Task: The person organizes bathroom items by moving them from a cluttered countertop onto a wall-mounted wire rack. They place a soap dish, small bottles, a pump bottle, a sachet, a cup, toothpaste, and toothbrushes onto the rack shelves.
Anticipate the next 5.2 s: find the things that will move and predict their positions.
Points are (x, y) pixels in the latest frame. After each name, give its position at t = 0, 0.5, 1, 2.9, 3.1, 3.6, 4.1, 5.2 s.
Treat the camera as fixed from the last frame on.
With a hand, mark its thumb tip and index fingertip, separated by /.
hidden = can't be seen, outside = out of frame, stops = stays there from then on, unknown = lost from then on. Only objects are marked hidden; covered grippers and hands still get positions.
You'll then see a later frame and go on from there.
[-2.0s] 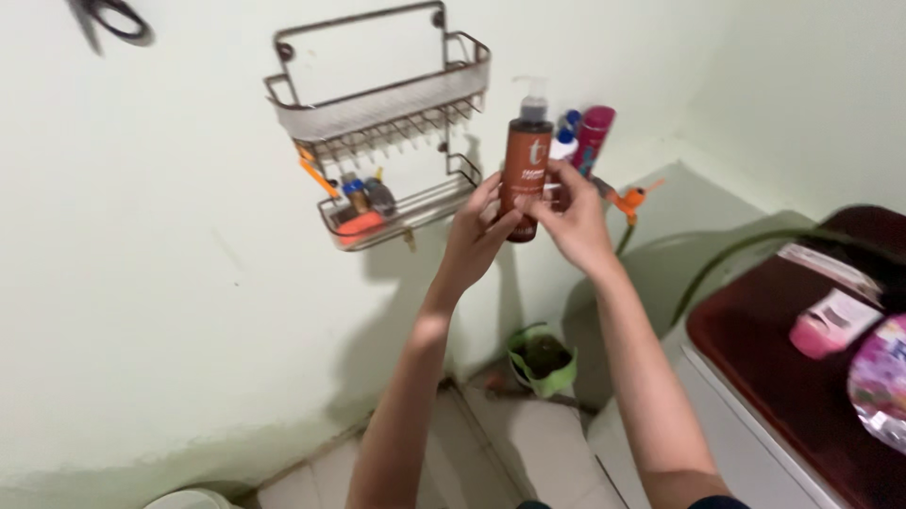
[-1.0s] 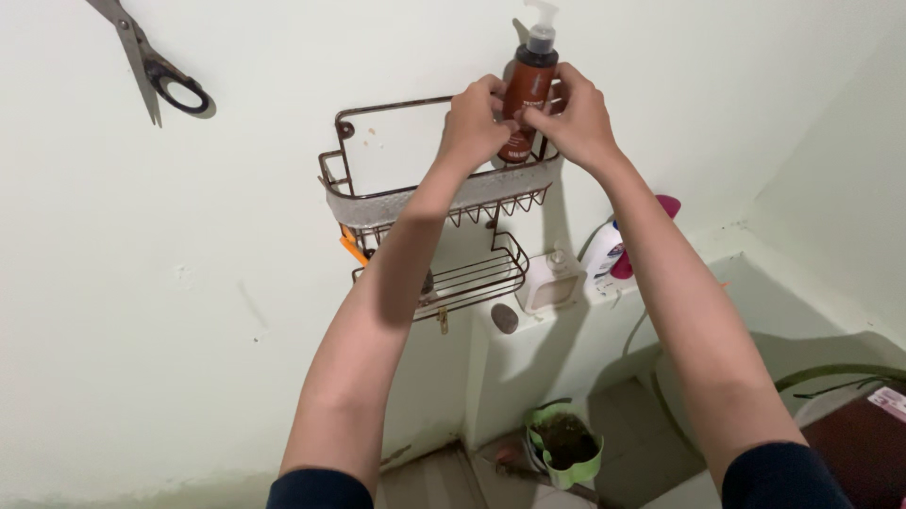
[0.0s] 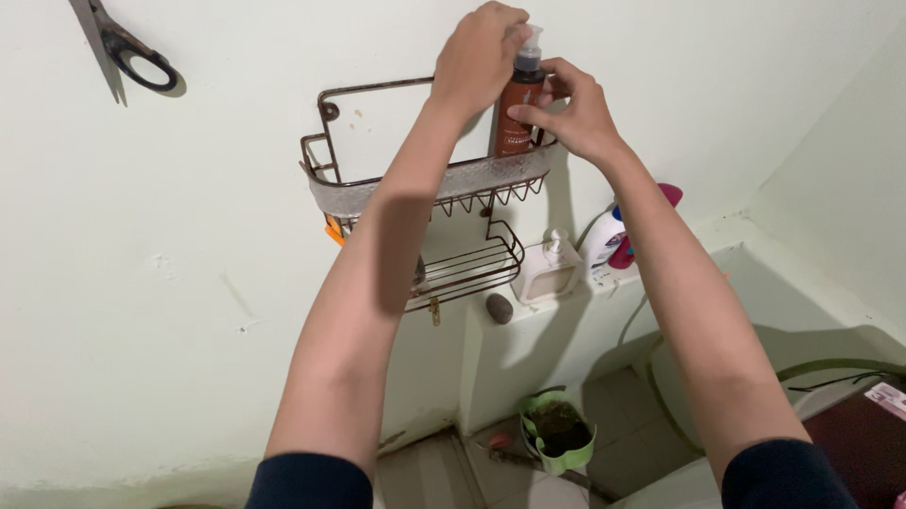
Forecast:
left hand: (522, 26)/(521, 13) (531, 23)/(506, 30) (543, 26)/(513, 25) (509, 23)/(497, 37) (541, 37)/(524, 60) (535, 28)/(519, 39) (522, 55)/(508, 52) (525, 65)/(503, 54)

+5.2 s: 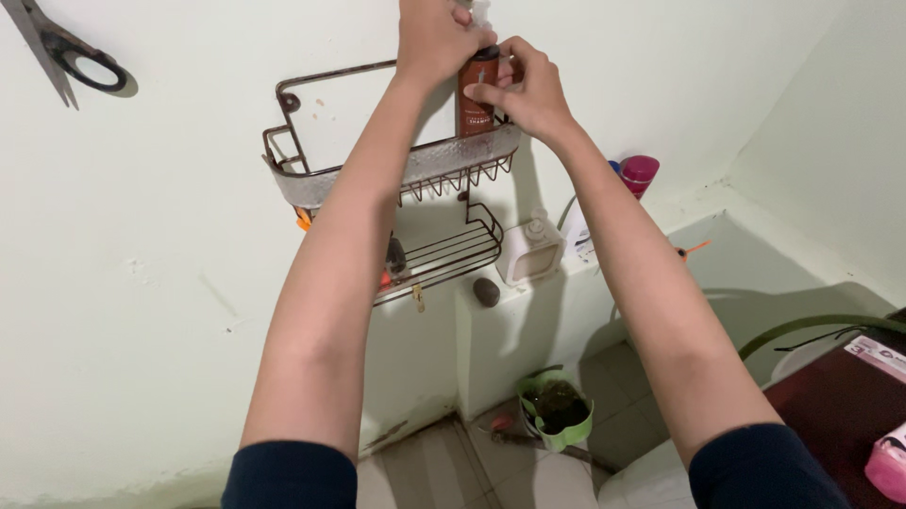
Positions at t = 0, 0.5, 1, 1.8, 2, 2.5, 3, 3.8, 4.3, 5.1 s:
reddish-brown pump bottle: (477, 96) (481, 96) (480, 94) (490, 75) (490, 75) hidden hidden hidden hidden hidden
light brown pump bottle: hidden hidden hidden hidden outside outside outside outside outside (786, 457)
left hand: (489, 36)/(466, 26) (492, 31)/(473, 18) (487, 31)/(468, 33) (549, 259)/(547, 239) (568, 307)/(566, 308) (683, 474)/(688, 450) outside outside outside (691, 436)/(674, 383)
right hand: (471, 90)/(493, 66) (474, 91)/(494, 67) (474, 90)/(494, 65) (576, 229)/(586, 221) (619, 319)/(618, 317) outside outside outside outside (800, 331)/(798, 317)

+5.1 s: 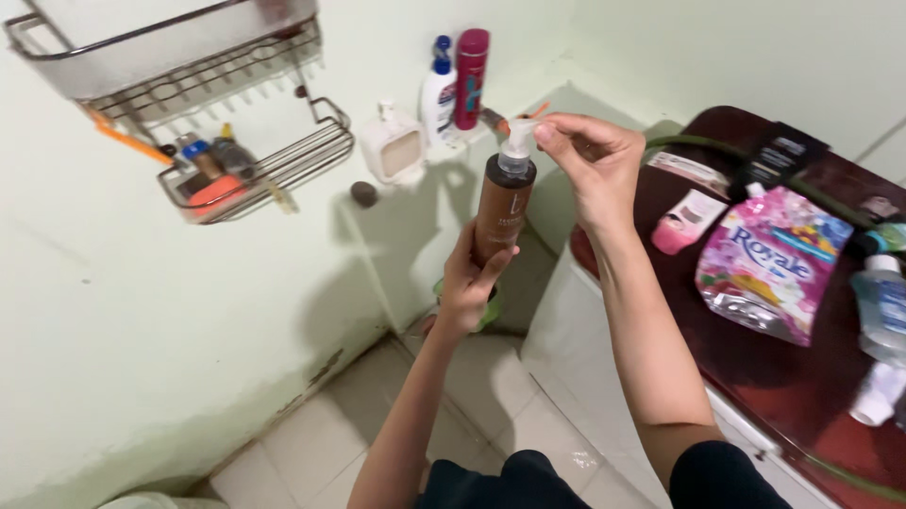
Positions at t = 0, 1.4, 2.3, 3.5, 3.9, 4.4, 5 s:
light brown pump bottle: (501, 209) outside outside outside stops
left hand: (507, 252)/(496, 219) outside outside outside outside outside outside
right hand: (542, 132)/(543, 123) outside outside outside (305, 11)/outside outside (332, 23)/outside

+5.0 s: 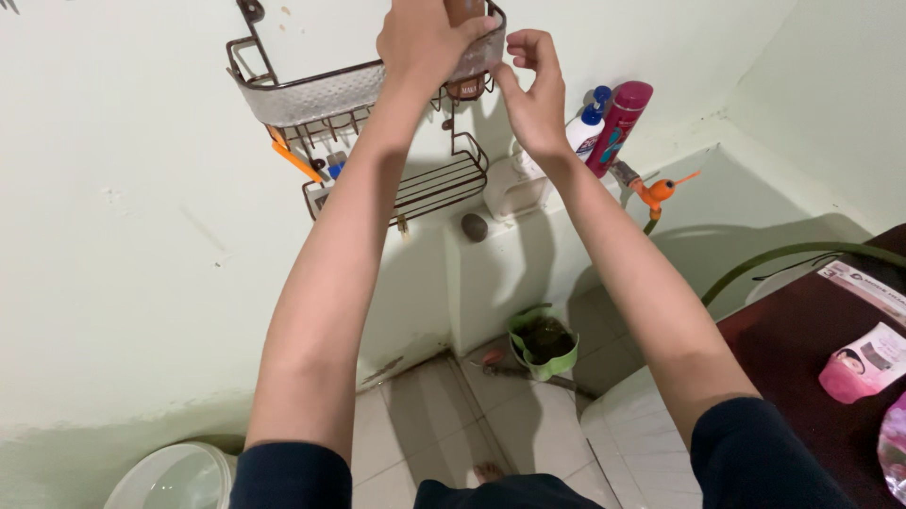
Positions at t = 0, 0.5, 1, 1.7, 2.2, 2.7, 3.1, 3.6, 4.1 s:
light brown pump bottle: (466, 25) (485, 3) stops
pink Royale refill pouch: (893, 445) (893, 445) (893, 445) (893, 445) outside outside outside outside (766, 348)
left hand: (493, 24)/(450, 10) (479, 118)/(471, 85) (499, 244)/(517, 235) (693, 341)/(699, 351) (848, 411)/(804, 381) (858, 402)/(830, 387) (888, 429)/(879, 391) (875, 397)/(858, 349) (634, 342)/(629, 322)
right hand: (498, 66)/(513, 41) (547, 85)/(549, 71) (614, 265)/(614, 258) outside outside outside outside outside (709, 398)/(742, 364)

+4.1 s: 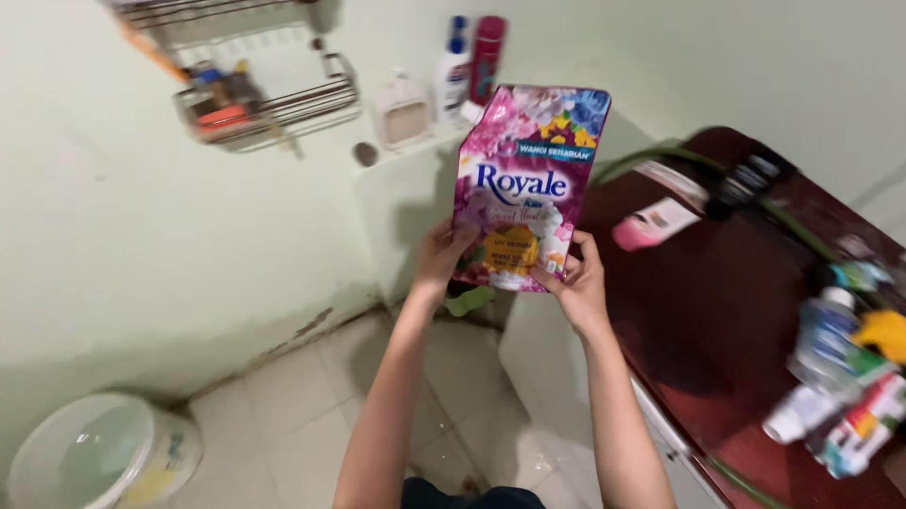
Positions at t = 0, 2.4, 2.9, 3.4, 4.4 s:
pink Royale refill pouch: (524, 189) outside outside outside outside
left hand: (474, 231)/(474, 217) outside outside outside outside
right hand: (533, 271)/(557, 239) outside outside outside outside

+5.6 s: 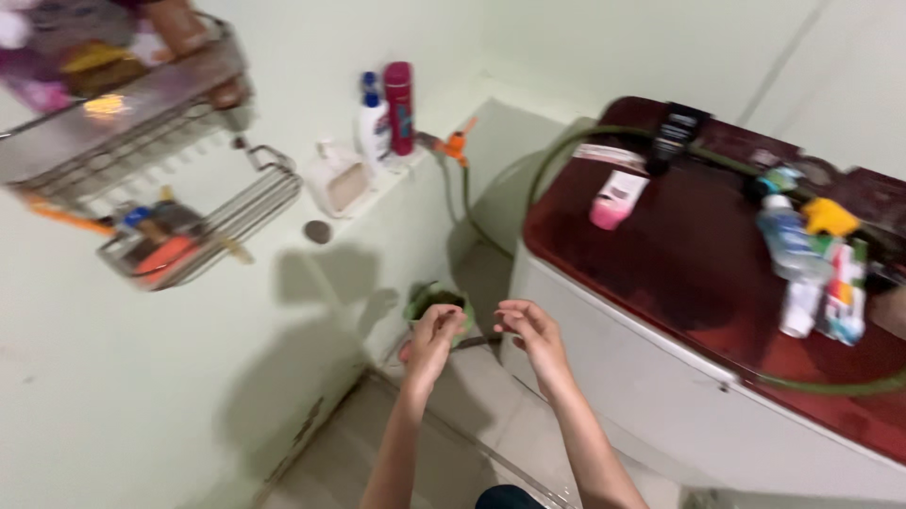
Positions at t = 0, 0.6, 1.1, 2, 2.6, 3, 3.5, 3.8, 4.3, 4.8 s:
translucent plastic cup: (892, 314) (892, 314) outside (781, 250) (562, 265) (407, 278) (228, 182) (137, 93) (56, 86) (79, 110)
left hand: (455, 311)/(460, 309) (674, 339)/(675, 338) (774, 362)/(773, 363) (820, 313)/(790, 238) (625, 315)/(584, 271) (435, 328)/(397, 284) (254, 248)/(185, 184) (169, 144)/(65, 74) (83, 86)/outside (98, 126)/(20, 91)
right hand: (512, 315)/(504, 308) (784, 367)/(776, 354) (892, 291)/outside (858, 290)/(895, 227) (590, 318)/(615, 247) (416, 331)/(414, 250) (216, 244)/(183, 140) (124, 135)/(111, 55) (75, 77)/(99, 39) (96, 87)/(86, 49)

